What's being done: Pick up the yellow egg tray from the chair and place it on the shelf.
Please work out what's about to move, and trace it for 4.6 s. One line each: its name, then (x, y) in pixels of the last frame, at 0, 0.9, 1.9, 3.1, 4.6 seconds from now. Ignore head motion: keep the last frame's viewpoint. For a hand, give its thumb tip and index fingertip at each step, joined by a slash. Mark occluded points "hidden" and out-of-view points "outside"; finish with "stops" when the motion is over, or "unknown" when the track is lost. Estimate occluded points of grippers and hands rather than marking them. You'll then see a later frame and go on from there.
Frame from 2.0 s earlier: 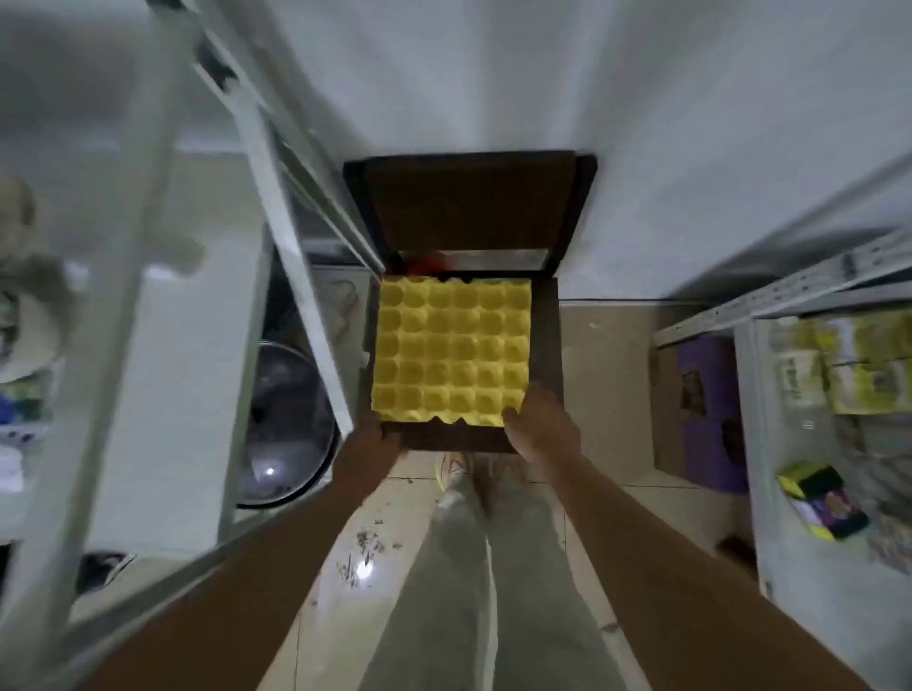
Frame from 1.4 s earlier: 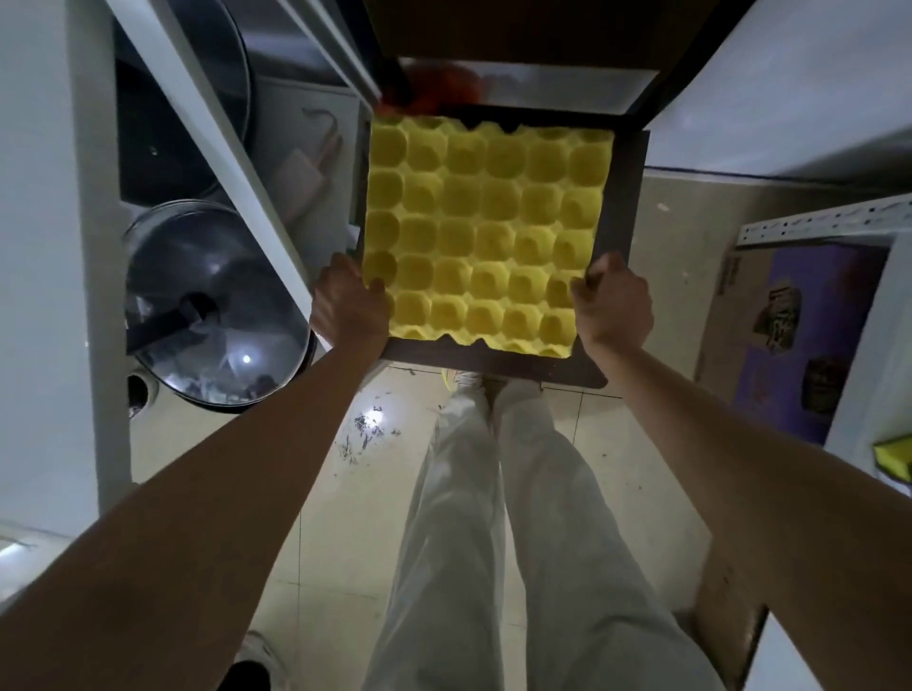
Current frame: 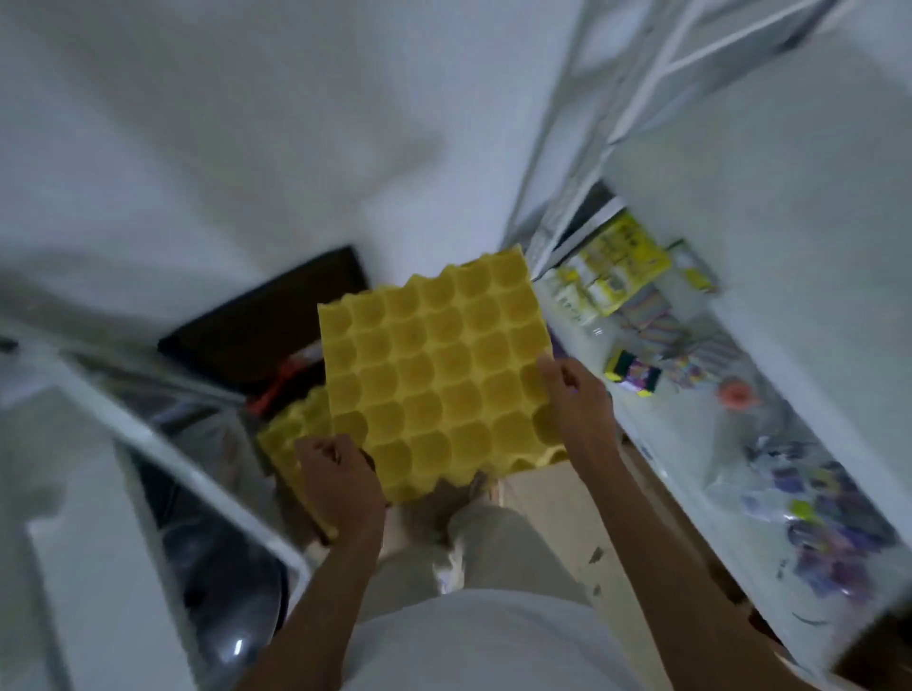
yellow egg tray: (439, 373) (858, 227) (847, 108) hidden hidden
yellow egg tray: (292, 435) (292, 435) (292, 435) (292, 435) (352, 433)
left hand: (335, 442)/(336, 443) (735, 195)/(733, 193) (767, 128)/(754, 72) (401, 597)/(370, 571) (328, 493)/(326, 506)
right hand: (548, 354)/(548, 389) outside/(905, 336) outside/(893, 230) (484, 531)/(480, 513) (415, 416)/(419, 397)

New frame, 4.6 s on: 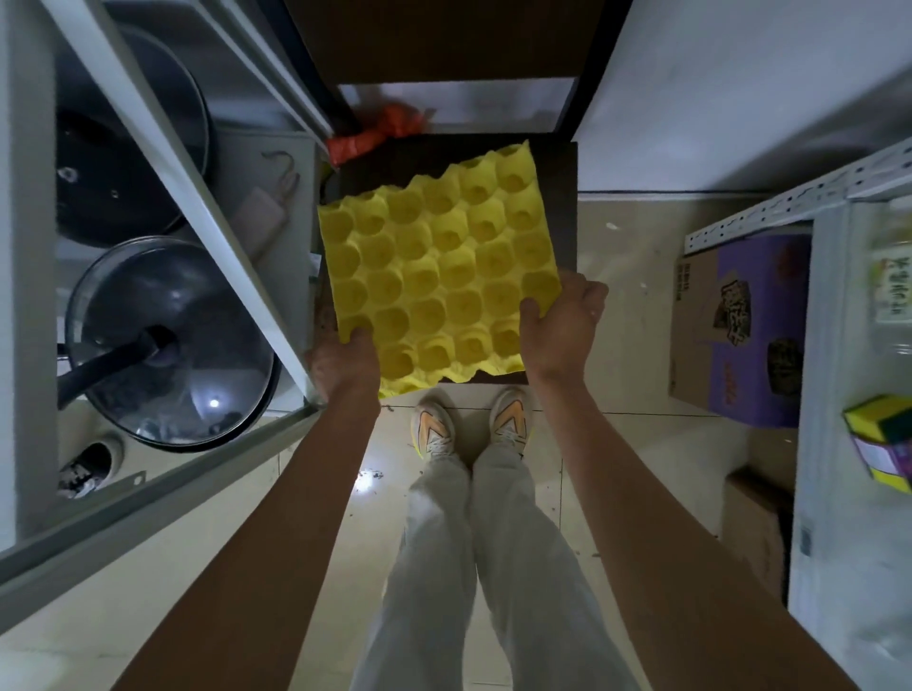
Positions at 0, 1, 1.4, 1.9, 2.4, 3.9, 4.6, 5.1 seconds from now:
yellow egg tray: (439, 268) outside hidden hidden hidden hidden hidden hidden
yellow egg tray: hidden (461, 276) (461, 276) (461, 276) (461, 276) (461, 276) (461, 276) (440, 283)
left hand: (359, 329)/(350, 342) (655, 403)/(638, 374) unknown
right hand: (537, 301)/(560, 276) outside unknown

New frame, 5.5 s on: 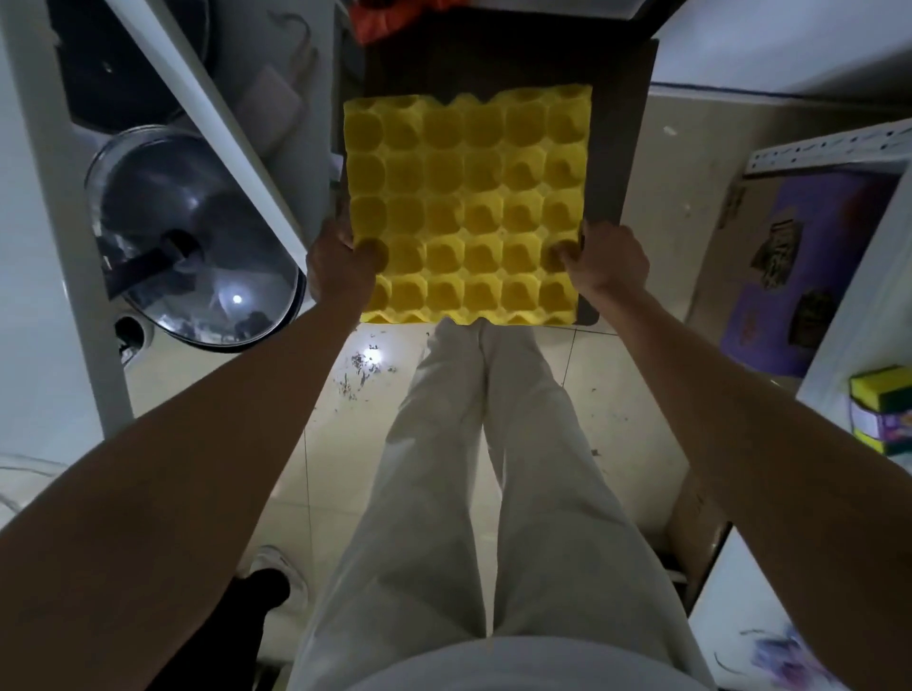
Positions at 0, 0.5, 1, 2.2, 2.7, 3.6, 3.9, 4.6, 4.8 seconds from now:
yellow egg tray: (466, 207) (466, 217) (462, 217) outside outside outside outside outside outside
left hand: (364, 250)/(354, 244) (323, 277)/(323, 271) (343, 245)/(354, 244) outside outside outside outside outside outside
right hand: (560, 241)/(585, 239) (577, 285)/(598, 299) (561, 265)/(553, 255) outside outside outside outside outside outside

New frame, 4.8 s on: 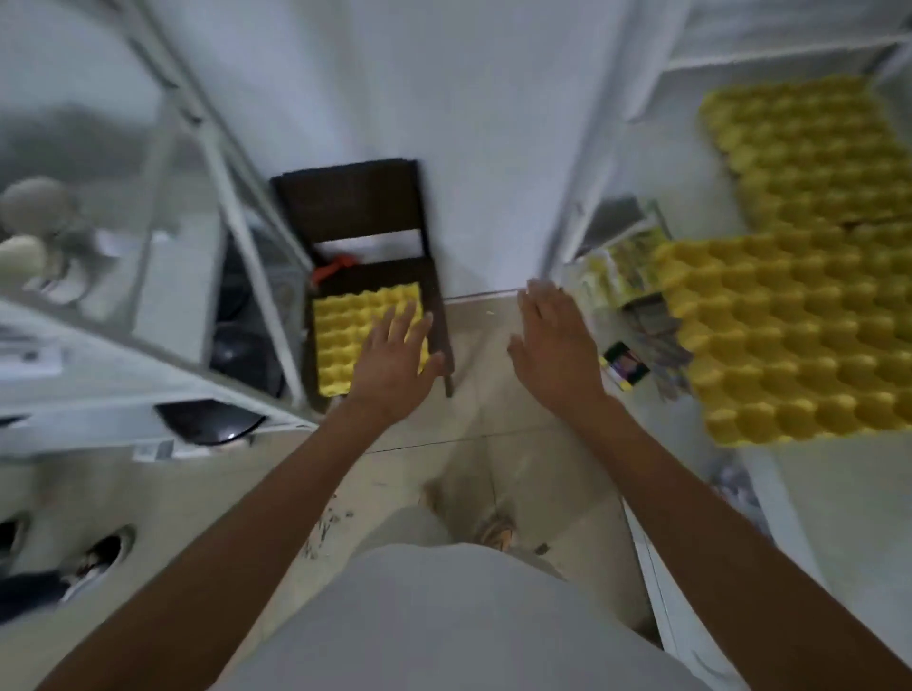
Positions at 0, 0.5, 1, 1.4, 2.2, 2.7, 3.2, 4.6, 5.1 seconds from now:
yellow egg tray: (359, 336) (359, 336) (359, 336) (382, 369) (383, 329) (459, 292) (641, 549) outside outside
left hand: (437, 354)/(424, 315) (296, 425)/(286, 396) (316, 363)/(313, 362) (323, 348)/(321, 347) (305, 305)/(299, 308) (382, 205)/(380, 217) (631, 391)/(617, 401) (863, 397)/(898, 386) (863, 398)/(892, 385)
right hand: (519, 340)/(530, 298) (398, 400)/(407, 379) (414, 332)/(423, 334) (417, 326)/(426, 327) (428, 292)/(426, 292) (519, 281)/(516, 287) outside outside outside

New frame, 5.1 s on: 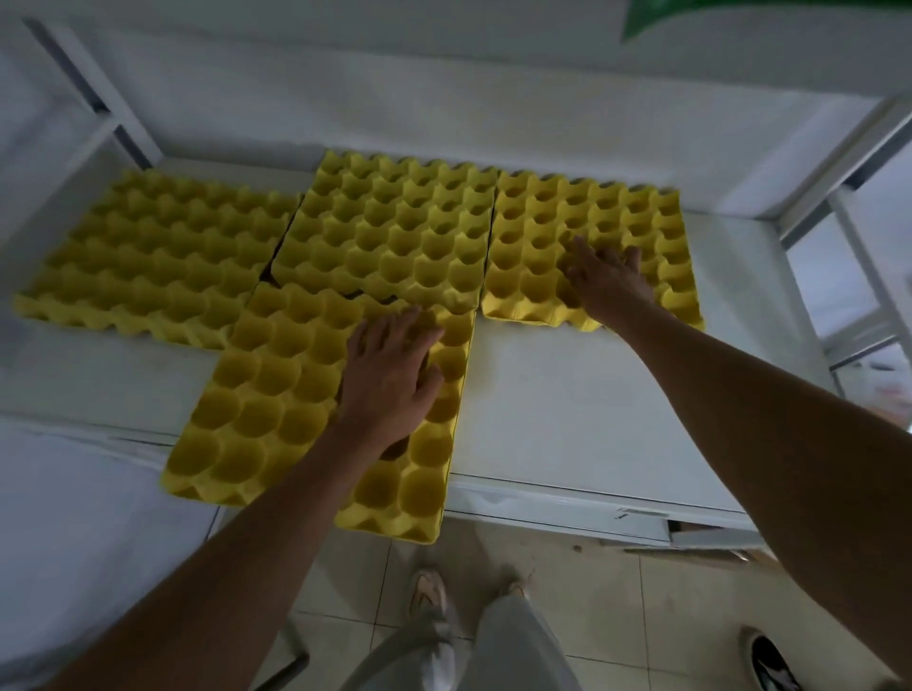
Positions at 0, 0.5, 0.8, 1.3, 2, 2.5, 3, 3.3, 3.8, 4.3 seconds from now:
yellow egg tray: (590, 249) (567, 249) stops
yellow egg tray: outside outside outside outside outside outside (261, 623) (463, 528) (564, 450) (552, 431)
left hand: (435, 367)/(433, 334) (388, 399)/(355, 349) outside outside outside outside outside outside (519, 513)/(503, 470) (471, 464)/(433, 425)
right hand: (574, 269)/(579, 239) (469, 342)/(459, 277) (237, 681)/(195, 588) outside outside outside outside outside (766, 515)/(755, 490) (711, 467)/(704, 453)

